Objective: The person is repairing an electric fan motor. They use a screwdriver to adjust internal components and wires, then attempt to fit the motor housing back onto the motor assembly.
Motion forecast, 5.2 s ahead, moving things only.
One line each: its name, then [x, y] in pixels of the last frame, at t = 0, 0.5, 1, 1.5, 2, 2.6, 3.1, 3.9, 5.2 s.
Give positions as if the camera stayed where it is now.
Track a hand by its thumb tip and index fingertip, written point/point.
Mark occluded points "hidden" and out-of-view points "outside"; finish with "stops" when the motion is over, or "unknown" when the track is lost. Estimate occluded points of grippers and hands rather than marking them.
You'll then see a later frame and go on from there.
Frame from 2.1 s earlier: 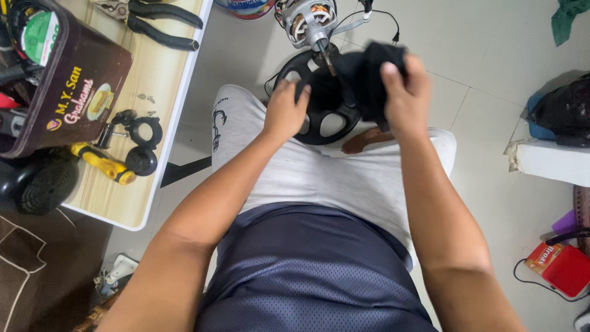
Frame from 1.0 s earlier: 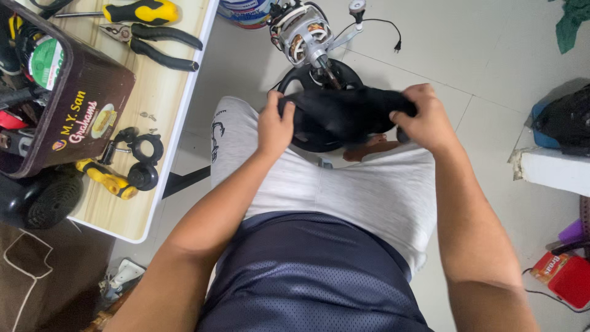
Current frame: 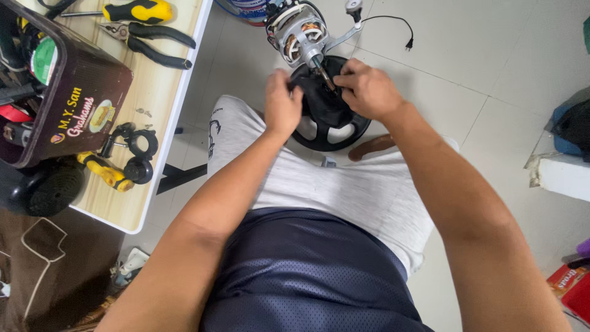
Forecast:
black cloth: [323, 100] [316, 90] [317, 87] [321, 91] [320, 107] [321, 85] [315, 86] [330, 113] [28, 133]
left hand: [297, 88]/[289, 81] [313, 98]/[309, 80] [320, 98]/[316, 90] [316, 100]/[313, 96] [301, 106]/[301, 99] [310, 78]/[312, 75] [311, 81]/[312, 73] [296, 101]/[300, 99] [58, 139]/[67, 135]
right hand: [345, 91]/[335, 81] [337, 106]/[330, 84] [339, 97]/[334, 79] [337, 99]/[334, 81] [353, 106]/[359, 103] [334, 75]/[333, 68] [335, 84]/[335, 72] [355, 108]/[358, 104] [266, 157]/[258, 114]

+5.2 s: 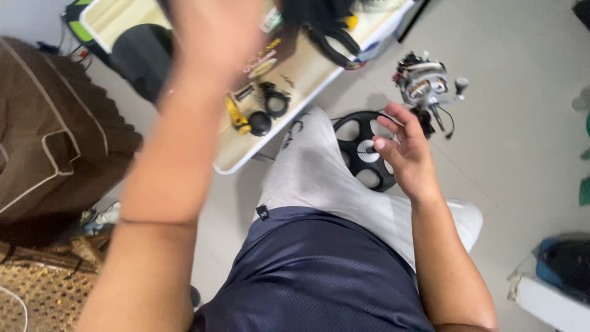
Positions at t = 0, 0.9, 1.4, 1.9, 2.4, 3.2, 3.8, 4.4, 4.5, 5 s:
black cloth: [312, 13] outside hidden hidden hidden hidden hidden hidden hidden hidden
electric fan with exposed motor: [422, 81] [422, 81] [429, 80] [443, 73] [451, 84] [459, 86] [464, 93] [460, 103] [459, 104] [453, 108]
white gear with metal link arm: [461, 85] [461, 85] [463, 106] [458, 110] [451, 117] [468, 122] [474, 116] [450, 120] stops
left hand: [270, 33]/[264, 35] [303, 18]/[298, 18] [447, 136]/[447, 111] [445, 122]/[438, 118] [399, 75]/[407, 67] [443, 98]/[484, 69] [465, 116]/[490, 80] [455, 123]/[510, 88] [454, 123]/[513, 93] [453, 118]/[496, 105]
right hand: [377, 145]/[390, 110] [499, 90]/[500, 80] [463, 106]/[480, 89] [459, 111]/[465, 105] [455, 121]/[463, 111] [491, 126]/[483, 124] [474, 125]/[481, 117] [452, 127]/[456, 116] stops

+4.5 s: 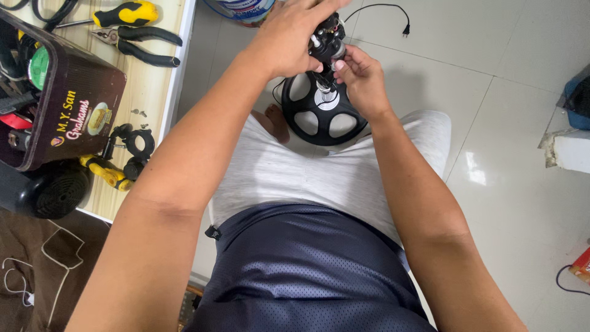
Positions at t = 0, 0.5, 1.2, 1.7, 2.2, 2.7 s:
electric fan with exposed motor: [324, 39] [316, 50] [267, 50] [270, 47] [267, 36] [270, 33]
white gear with metal link arm: [338, 52] [333, 57] [287, 57] [289, 51] [285, 50] [286, 40]
left hand: [319, 69]/[339, 3] [310, 68]/[331, 31] [263, 70]/[268, 27] [261, 67]/[268, 26] [263, 60]/[267, 13] [262, 59]/[265, 15]
right hand: [337, 63]/[333, 48] [330, 69]/[328, 54] [285, 70]/[288, 53] [295, 69]/[292, 49] [289, 51]/[286, 45] [291, 48]/[286, 37]

